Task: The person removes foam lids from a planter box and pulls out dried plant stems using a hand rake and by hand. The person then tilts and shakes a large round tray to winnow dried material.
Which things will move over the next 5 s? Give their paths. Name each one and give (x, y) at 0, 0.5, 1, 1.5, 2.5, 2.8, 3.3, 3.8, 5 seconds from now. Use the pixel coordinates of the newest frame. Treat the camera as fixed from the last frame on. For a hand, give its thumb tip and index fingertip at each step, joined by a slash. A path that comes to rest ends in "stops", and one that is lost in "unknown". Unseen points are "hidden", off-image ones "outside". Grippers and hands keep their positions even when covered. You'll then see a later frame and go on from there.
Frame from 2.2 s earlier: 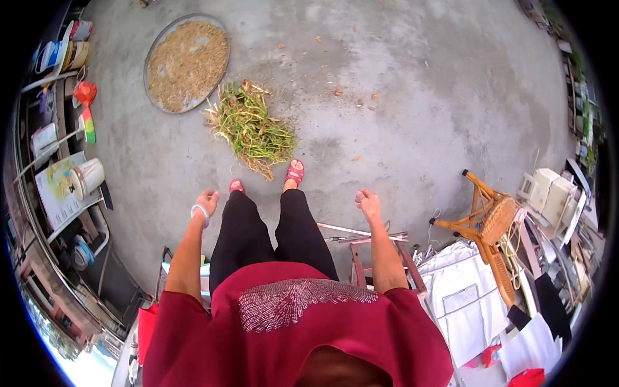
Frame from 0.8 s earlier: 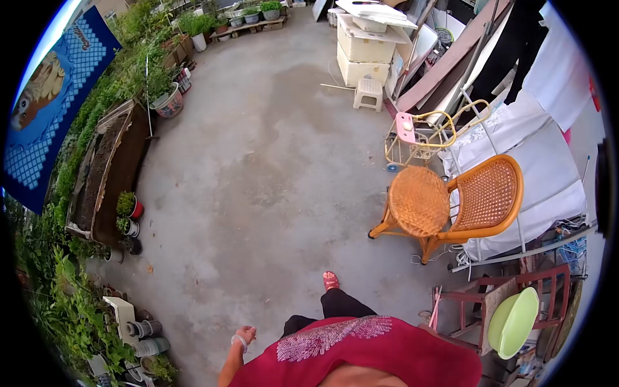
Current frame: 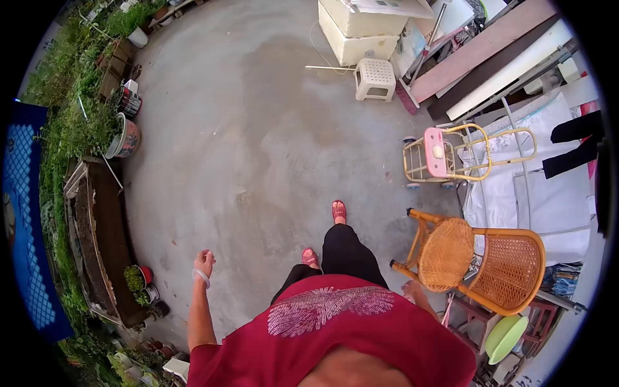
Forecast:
left hand: (209, 252)/(209, 251) (249, 218)/(245, 222) (208, 59)/(207, 64) (264, 11)/(261, 16) outside outside outside outside outside
right hand: (401, 288)/(404, 288) (405, 108)/(407, 109) (373, 67)/(376, 72) outside outside outside outside/(352, 2) outside outside

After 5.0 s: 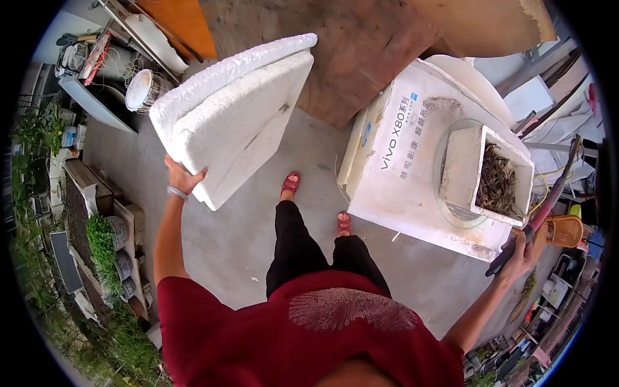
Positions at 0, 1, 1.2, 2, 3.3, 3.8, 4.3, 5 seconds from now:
hand rake with red and black handle: (544, 206) (488, 152) (496, 159) (473, 205) (476, 210) (479, 226) (477, 229) (485, 236)
smaller stained white foam lid: (247, 131) (254, 88) (241, 83) (240, 90) (268, 65) (268, 65) (257, 96) (268, 73)
larger white foam lid: (222, 87) (277, 72) (261, 71) (256, 69) (252, 64) (288, 47) (296, 45) (296, 45)
left hand: (203, 170)/(172, 150) (251, 88)/(241, 84) (270, 76)/(253, 81) (262, 101)/(269, 97) (277, 54)/(285, 46) (299, 30)/(310, 18) (289, 97)/(294, 93) (299, 77)/(309, 68)
right hand: (524, 232)/(518, 236) (479, 191)/(473, 200) (476, 206)/(471, 214) (463, 236)/(462, 240) (464, 238)/(460, 240) (463, 252)/(457, 251) (460, 259)/(457, 261) (460, 263)/(457, 263)

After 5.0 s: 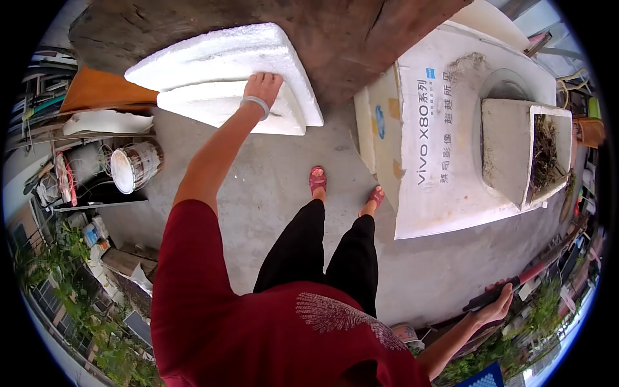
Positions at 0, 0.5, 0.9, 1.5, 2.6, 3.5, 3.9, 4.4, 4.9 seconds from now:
hand rake with red and black handle: (536, 268) (535, 292) (530, 294) (525, 299) (372, 236) (376, 243) (428, 260) (440, 299) (413, 306)
small foam box of dried leaves: (527, 152) (527, 152) (527, 152) (538, 146) (242, 211) (262, 168) stops
white vivo advertising board: (469, 134) (469, 134) (469, 134) (469, 134) (469, 134) (469, 134) (473, 144) (527, 152) (549, 103)
left hand: (270, 94)/(275, 78) (274, 99)/(277, 96) (480, 181)/(465, 157) (528, 190)/(519, 176) (258, 239)/(262, 235) (316, 210)/(319, 208) (403, 237)/(383, 223) (460, 299)/(471, 277) (533, 310)/(553, 269)
right hand: (511, 284)/(509, 278) (511, 305)/(508, 298) (510, 304)/(502, 301) (508, 306)/(504, 305) (370, 296)/(377, 285) (392, 274)/(398, 269) (437, 287)/(442, 282) (431, 307)/(430, 308) (404, 316)/(401, 318)

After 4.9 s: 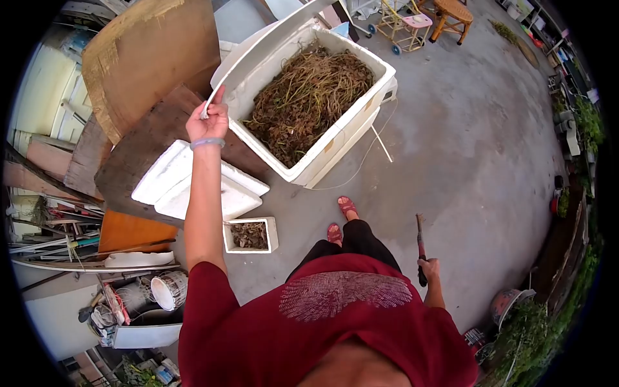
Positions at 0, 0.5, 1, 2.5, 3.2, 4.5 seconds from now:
hand rake with red and black handle: (421, 247) (439, 250) (477, 245) (403, 75) (390, 71) (374, 53)
white vivo advertising board: (263, 46) (227, 59) outside (355, 30) stops
bunch of dried plant stems: (308, 99) (308, 99) (308, 99) (318, 82) (316, 68) (306, 43)
left hand: (205, 104)/(216, 89) (182, 167)/(192, 141) (349, 41)/(346, 44) (340, 98)/(323, 80) (317, 97)/(312, 85) (279, 61)/(281, 52)
right hand: (420, 262)/(423, 268) (436, 264)/(440, 269) (474, 264)/(477, 266) (431, 93)/(435, 95) (416, 85)/(423, 88) (401, 69)/(408, 74)

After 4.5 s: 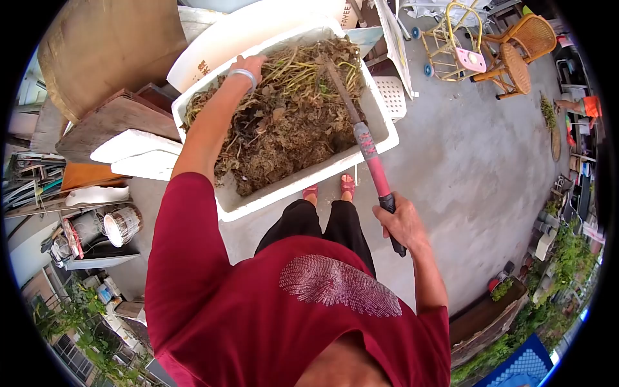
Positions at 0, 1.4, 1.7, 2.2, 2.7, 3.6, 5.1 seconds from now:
hand rake with red and black handle: (369, 155) (355, 113) (339, 95) (321, 76) (346, 99) (355, 144) (408, 184)
bunch of dried plant stems: (285, 85) (272, 82) (266, 82) (265, 84) (266, 84) (278, 94) (285, 125)
left hand: (254, 75)/(264, 58) (221, 109)/(245, 89) (234, 107)/(249, 88) (234, 108)/(247, 94) (230, 110)/(242, 95) (240, 114)/(246, 94) (227, 168)/(228, 115)
right hand: (381, 210)/(388, 213) (380, 166)/(389, 172) (359, 138)/(366, 143) (335, 103)/(345, 107) (362, 137)/(367, 141) (368, 177)/(370, 182) (414, 235)/(416, 236)

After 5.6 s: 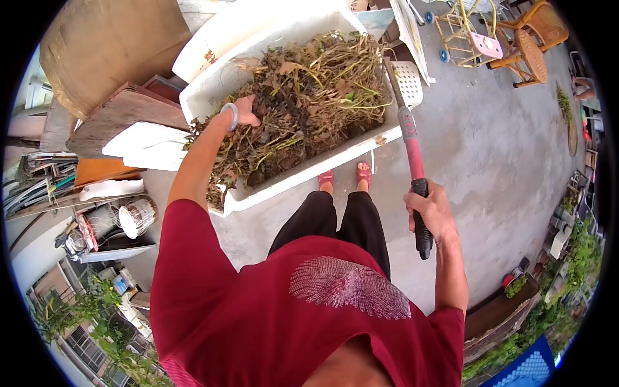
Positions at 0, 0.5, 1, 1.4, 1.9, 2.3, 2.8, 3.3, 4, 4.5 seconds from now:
hand rake with red and black handle: (410, 137) (407, 148) (339, 138) (351, 141) (364, 140) (374, 103) (380, 136) (385, 123) (416, 165) (408, 184)
bunch of dried plant stems: (295, 108) (299, 125) (295, 123) (288, 127) (297, 120) (299, 123) (296, 126) (273, 144) (304, 119) (290, 137)
left hand: (257, 125)/(251, 100) (275, 159)/(280, 133) (282, 151)/(280, 125) (232, 124)/(229, 105) (305, 97)/(298, 88) (303, 110)/(300, 105) (303, 104)/(298, 88) (226, 198)/(198, 189) (259, 162)/(253, 168) (288, 197)/(271, 198)
right hand: (412, 198)/(415, 201) (415, 229)/(420, 226) (354, 183)/(363, 185) (376, 193)/(382, 193) (375, 207)/(381, 210) (377, 158)/(387, 172) (382, 155)/(383, 176) (384, 154)/(388, 173) (415, 204)/(414, 220) (411, 217)/(417, 234)

